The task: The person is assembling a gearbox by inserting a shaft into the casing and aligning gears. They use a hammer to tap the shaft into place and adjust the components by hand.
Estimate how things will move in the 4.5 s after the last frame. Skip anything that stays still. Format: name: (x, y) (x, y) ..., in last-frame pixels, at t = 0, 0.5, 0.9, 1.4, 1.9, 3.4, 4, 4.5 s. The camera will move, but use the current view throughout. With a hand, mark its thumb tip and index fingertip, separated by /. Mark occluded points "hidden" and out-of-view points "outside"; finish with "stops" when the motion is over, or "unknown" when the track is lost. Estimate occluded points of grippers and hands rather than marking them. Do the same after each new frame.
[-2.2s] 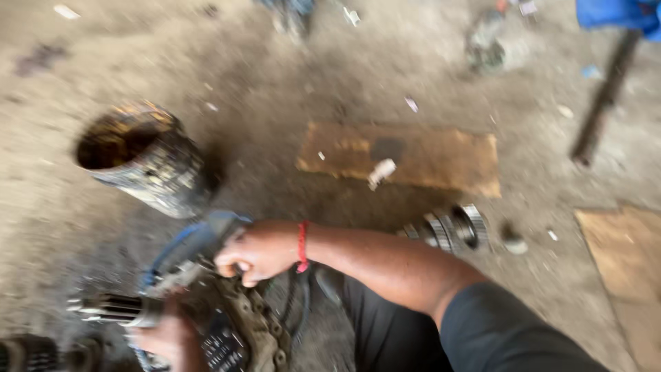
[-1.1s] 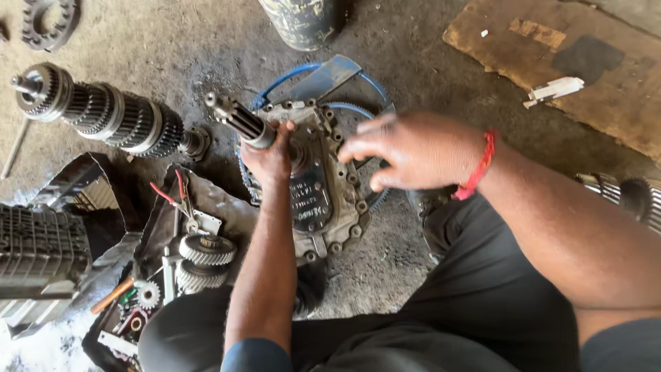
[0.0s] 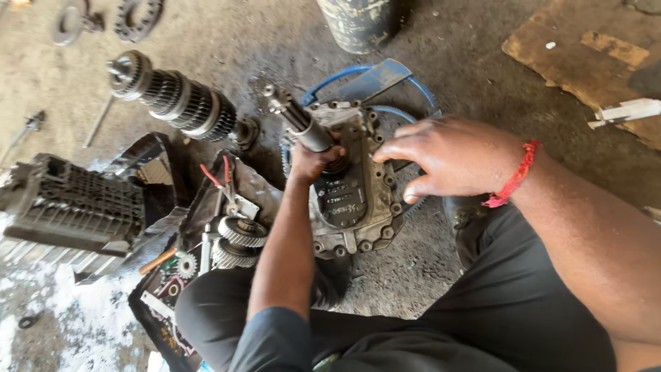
gearbox casing cover with splined shaft: (341, 178) (333, 179) (331, 174) (334, 173) (339, 170) (271, 212) (240, 229) (240, 229)
grey piece of sandpaper: hidden hidden hidden hidden hidden (410, 86) (354, 93) (345, 102)
left hand: (340, 149)/(330, 138) (335, 139)/(322, 134) (331, 136)/(309, 137) (337, 146)/(328, 132) (340, 136)/(324, 129) (353, 151)/(321, 125) (391, 174)/(354, 137) (322, 115)/(315, 99)
right hand: (406, 201)/(373, 158) (403, 205)/(371, 163) (399, 206)/(366, 165) (401, 196)/(370, 156) (401, 193)/(370, 155) (420, 91)/(409, 70) (375, 99)/(368, 86) (368, 102)/(357, 94)

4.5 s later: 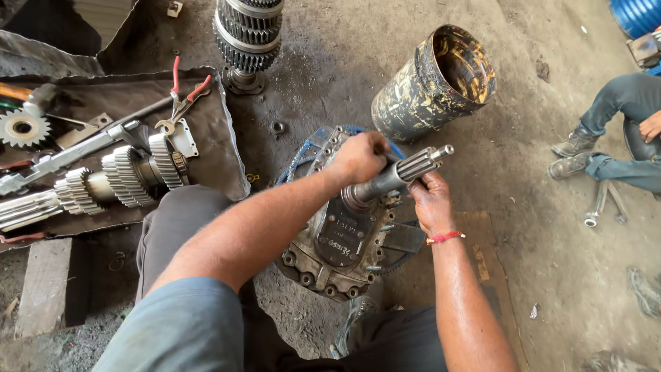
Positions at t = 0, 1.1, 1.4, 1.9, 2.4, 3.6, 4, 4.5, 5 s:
gearbox casing cover with splined shaft: (343, 212) (374, 197) (382, 193) (381, 197) (362, 197) (398, 181) (403, 190) (379, 181) (393, 181)
grey piece of sandpaper: (398, 165) (385, 171) (389, 170) (390, 168) (385, 165) hidden hidden hidden hidden
left hand: (381, 158)/(384, 143) (385, 200)/(407, 165) (405, 185)/(388, 160) (383, 191)/(396, 174) (386, 188)/(398, 168) (380, 187)/(386, 171) (381, 207)/(390, 190) (378, 207)/(385, 188) (373, 194)/(378, 173)
right hand: (406, 180)/(406, 168) (397, 176)/(405, 173) (413, 177)/(424, 170) (411, 190)/(418, 182) (358, 229)/(374, 224) (407, 204)/(411, 207) (409, 181)/(411, 183) (396, 177)/(402, 176) (392, 157)/(395, 158)

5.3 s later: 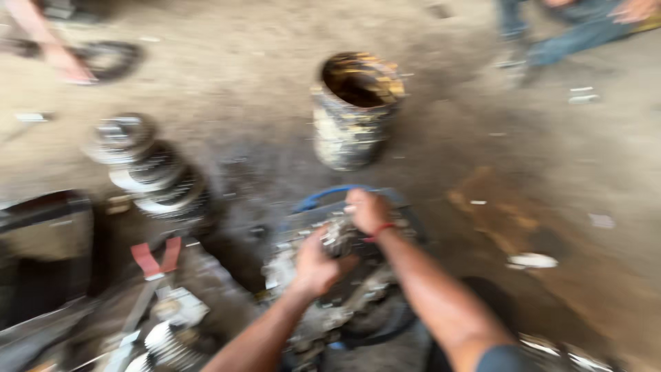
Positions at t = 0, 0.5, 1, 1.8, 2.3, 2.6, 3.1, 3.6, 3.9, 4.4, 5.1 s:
gearbox casing cover with splined shaft: (336, 271) (322, 267) (320, 246) (341, 257) (334, 258) (332, 262) (317, 260) (329, 255) (325, 247) (326, 255) (322, 251)
grey piece of sandpaper: hidden (305, 236) (287, 223) (314, 231) (315, 238) (315, 238) (295, 243) (315, 226) (314, 221) (316, 218) (311, 215)
left hand: (350, 259)/(340, 230) (330, 240)/(317, 226) (314, 219)/(289, 213) (336, 225)/(294, 215) (329, 243)/(307, 222) (329, 251)/(301, 226) (319, 236)/(301, 227) (325, 248)/(329, 223) (336, 232)/(322, 214) (340, 218)/(320, 212) (333, 228)/(322, 211)
right hand: (343, 205)/(345, 204) (337, 215)/(343, 195) (392, 255)/(389, 222) (389, 286)/(379, 260) (320, 248)/(324, 237) (329, 246)/(329, 237) (335, 258)/(330, 237) (356, 264)/(348, 246) (359, 267)/(352, 247) (357, 266)/(350, 245) (360, 271)/(350, 248)

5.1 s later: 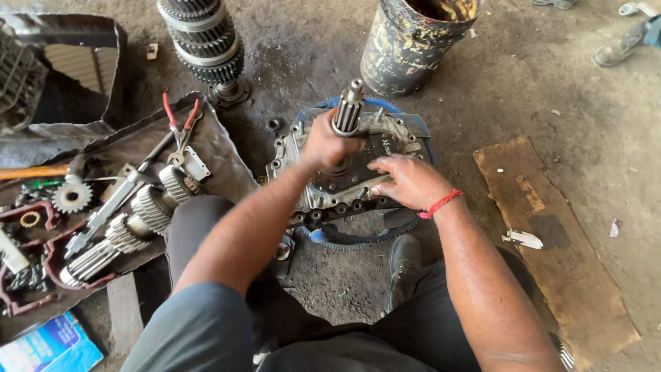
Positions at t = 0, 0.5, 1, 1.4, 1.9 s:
gearbox casing cover with splined shaft: (346, 165) (347, 166) (357, 171) stops
grey piece of sandpaper: (344, 129) (347, 136) (359, 136) (356, 130) (350, 138)
left hand: (363, 147)/(356, 129) (368, 146)/(343, 119) (336, 150)/(324, 116) (308, 138)/(311, 119) (314, 145)/(317, 127)
right hand: (377, 193)/(374, 170) (370, 182)/(372, 151) (342, 144)/(352, 121) (346, 143)/(345, 122) (341, 155)/(336, 128)

